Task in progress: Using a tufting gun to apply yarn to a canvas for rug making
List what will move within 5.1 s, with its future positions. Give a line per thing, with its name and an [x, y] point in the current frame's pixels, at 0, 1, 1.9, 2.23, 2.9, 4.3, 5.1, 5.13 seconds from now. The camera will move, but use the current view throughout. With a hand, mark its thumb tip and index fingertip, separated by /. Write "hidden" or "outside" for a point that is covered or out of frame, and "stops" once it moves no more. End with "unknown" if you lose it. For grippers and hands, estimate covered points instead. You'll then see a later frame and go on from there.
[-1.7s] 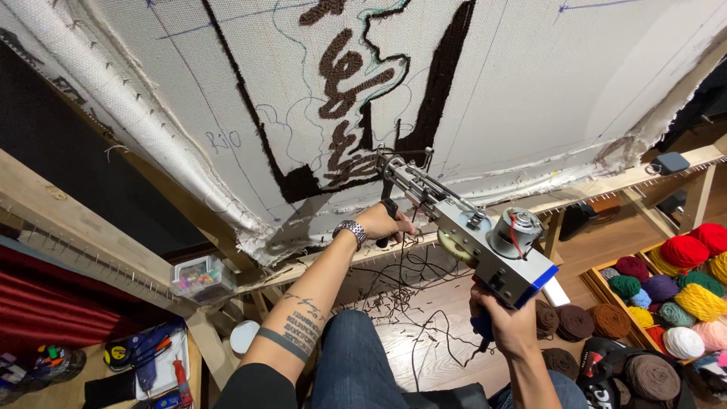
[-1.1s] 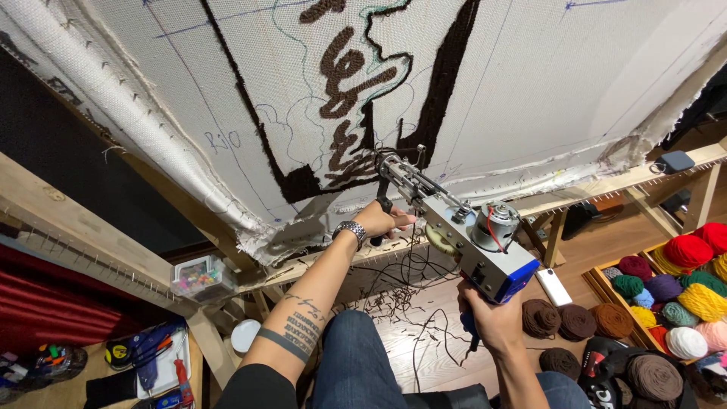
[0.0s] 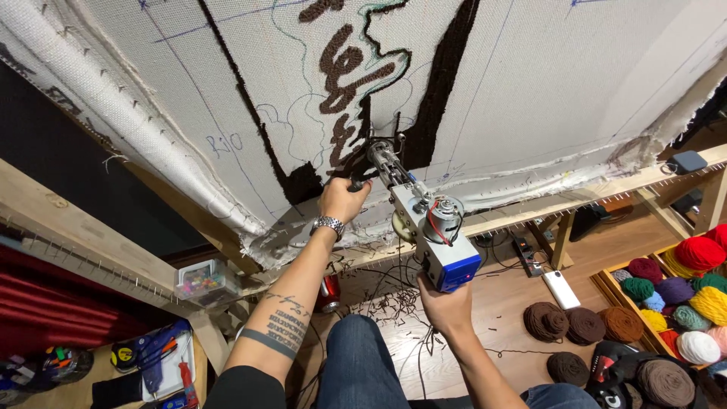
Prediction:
silver and blue tufting gun: [425, 218] [424, 208] [422, 202] [419, 201] [418, 195] [427, 188] [502, 250] [504, 252]
left hand: [369, 187]/[363, 198] [362, 169]/[340, 180] [358, 163]/[346, 182] [357, 162]/[344, 179] [354, 156]/[341, 168] [353, 138]/[337, 156] [445, 232]/[444, 232] [448, 235]/[448, 233]
right hand: [413, 283]/[437, 262] [412, 269]/[429, 252] [407, 269]/[419, 258] [404, 268]/[417, 254] [413, 264]/[419, 248] [418, 252]/[426, 237] [510, 318]/[523, 295] [513, 321]/[527, 297]

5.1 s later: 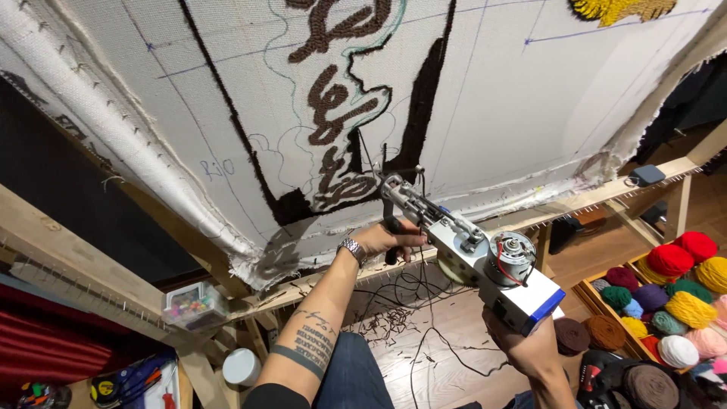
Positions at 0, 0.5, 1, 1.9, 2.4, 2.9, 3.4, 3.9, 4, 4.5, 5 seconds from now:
silver and blue tufting gun: [477, 253] [498, 271] [466, 246] [361, 208] [377, 234] [386, 216] [430, 207] [454, 222] [457, 223] [477, 232] [482, 233]
left hand: [426, 240]/[427, 239] [441, 256]/[446, 259] [397, 230]/[397, 236] [315, 223]/[310, 229] [327, 242]/[320, 248] [329, 234]/[325, 242] [360, 222]/[361, 222] [392, 236]/[388, 230] [392, 242]/[391, 237] [405, 244]/[404, 240] [417, 235]/[413, 226]
right hand: [489, 315]/[500, 293] [512, 337]/[543, 312] [528, 310]/[467, 275] [537, 160]/[534, 172] [495, 112]/[485, 125] [483, 243]/[467, 215] [470, 253]/[467, 252] [474, 261]/[483, 275] [476, 263]/[485, 276] [484, 272]/[494, 275] [483, 271]/[497, 280]

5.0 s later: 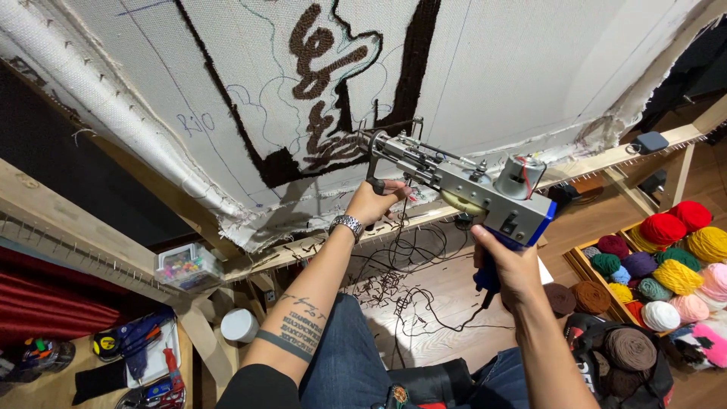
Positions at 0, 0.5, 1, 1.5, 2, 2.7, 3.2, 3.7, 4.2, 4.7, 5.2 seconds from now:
silver and blue tufting gun: [471, 193] [452, 193] [439, 191] [403, 188] [390, 193] [389, 188] [387, 180] [388, 176] [389, 170] [390, 162] [397, 165]
left hand: [406, 195]/[403, 187] [391, 192]/[388, 190] [385, 186]/[383, 185] [342, 162]/[332, 173] [329, 158]/[325, 167] [325, 143]/[315, 155] [322, 135]/[312, 146] [319, 131]/[309, 143] [317, 121]/[306, 135] [315, 116]/[309, 126] [332, 123]/[320, 135]
right hand: [470, 230]/[483, 240] [446, 227]/[457, 251] [434, 218]/[446, 238] [383, 237]/[395, 220] [371, 243]/[381, 232] [367, 236]/[378, 227] [366, 227]/[380, 217] [367, 228]/[380, 214] [367, 219]/[384, 205] [363, 217]/[380, 204] [379, 224]/[390, 213]

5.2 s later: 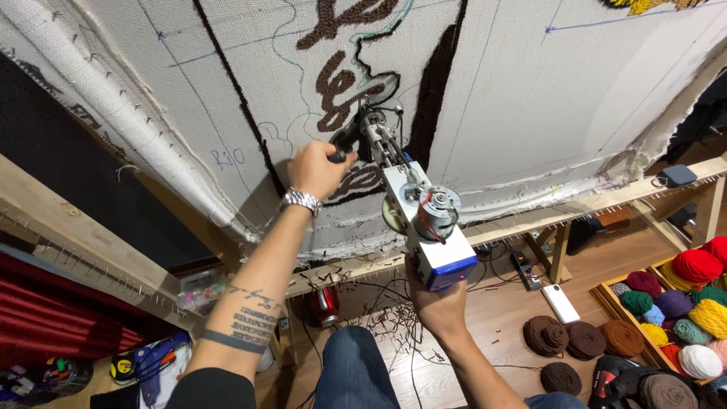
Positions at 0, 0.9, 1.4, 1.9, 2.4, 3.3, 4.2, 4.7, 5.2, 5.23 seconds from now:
silver and blue tufting gun: [417, 202] [473, 259] [459, 252] [476, 250] [472, 251] [446, 245] [411, 227] stops
left hand: [354, 161]/[343, 172] [424, 240]/[429, 241] [421, 241]/[419, 241] [371, 167]/[379, 174] [392, 211]/[392, 210] [409, 231]/[401, 228] [366, 216]/[369, 206] [368, 207]/[364, 211] [369, 216]/[382, 207] [369, 216]/[382, 206]
right hand: [399, 262]/[409, 250] [468, 320]/[478, 310] [461, 318]/[477, 305] [472, 307]/[482, 296] [471, 309]/[480, 303] [446, 296]/[456, 297] [404, 276]/[415, 255] stops

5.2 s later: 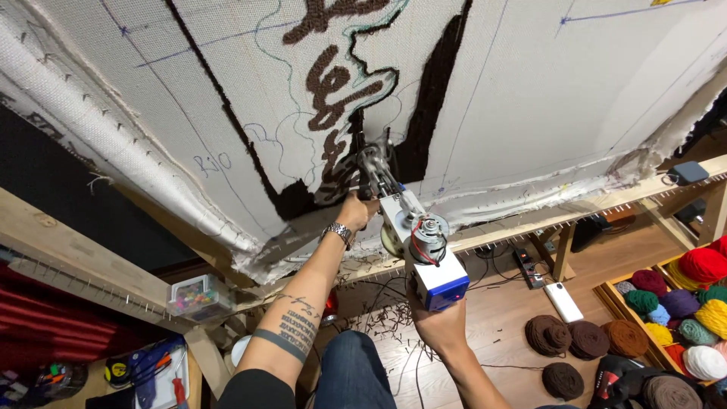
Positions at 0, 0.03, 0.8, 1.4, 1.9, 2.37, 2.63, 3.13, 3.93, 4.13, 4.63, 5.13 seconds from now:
silver and blue tufting gun: [410, 232] [412, 230] [415, 233] [414, 223] [418, 218] [418, 214] [424, 208] [422, 206] [428, 206] [435, 207] [495, 238] [539, 245]
left hand: [368, 217]/[382, 207] [368, 216]/[381, 207] [357, 191]/[368, 196] [358, 188]/[362, 191] [357, 182]/[362, 180] [363, 190]/[362, 173] [356, 162]/[359, 165] [357, 176]/[354, 167] [362, 172]/[353, 164] [383, 178]/[361, 166] [441, 211]/[435, 216] [467, 205]/[464, 206]
right hand: [406, 290]/[418, 266] [406, 290]/[418, 266] [411, 291]/[423, 271] [411, 281]/[422, 260] [415, 278]/[426, 252] [415, 277]/[428, 253] [418, 273]/[431, 249] [418, 270]/[429, 246] [421, 268]/[426, 253] [427, 274]/[434, 268] [499, 322]/[515, 285] [525, 315]/[529, 301]

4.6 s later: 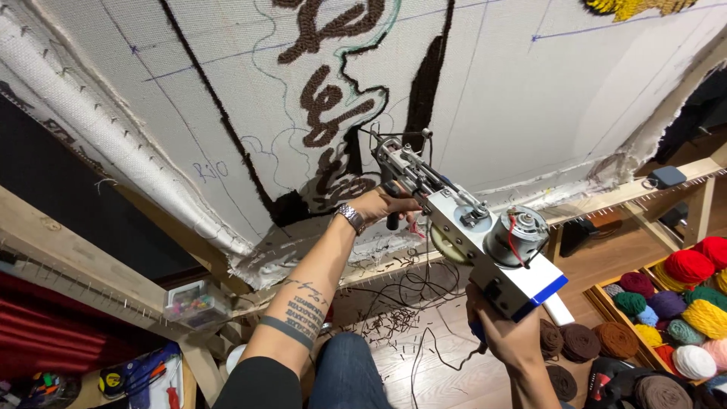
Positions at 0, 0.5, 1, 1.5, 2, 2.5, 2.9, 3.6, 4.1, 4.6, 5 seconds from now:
silver and blue tufting gun: [471, 231] [510, 235] [509, 242] [509, 249] [497, 253] [471, 256] [469, 254] [484, 258] [474, 256] [475, 254] [464, 252]
left hand: [421, 207]/[416, 213] [444, 199]/[442, 202] [382, 151]/[365, 134] [357, 113]/[357, 115] [387, 193]/[383, 188] [422, 240]/[419, 246] [408, 235]/[402, 228] [368, 188]/[369, 188] [370, 190]/[363, 191] [375, 216]/[377, 212] [407, 243]/[404, 233]
right hand: [476, 309]/[491, 275] [500, 302]/[505, 290] [501, 305]/[505, 301] [502, 312]/[506, 300] [496, 318]/[500, 307] [488, 324]/[510, 302] [480, 312]/[487, 299] [488, 312]/[496, 299] [479, 314]/[483, 300] [478, 312]/[484, 296] [473, 309]/[475, 301]

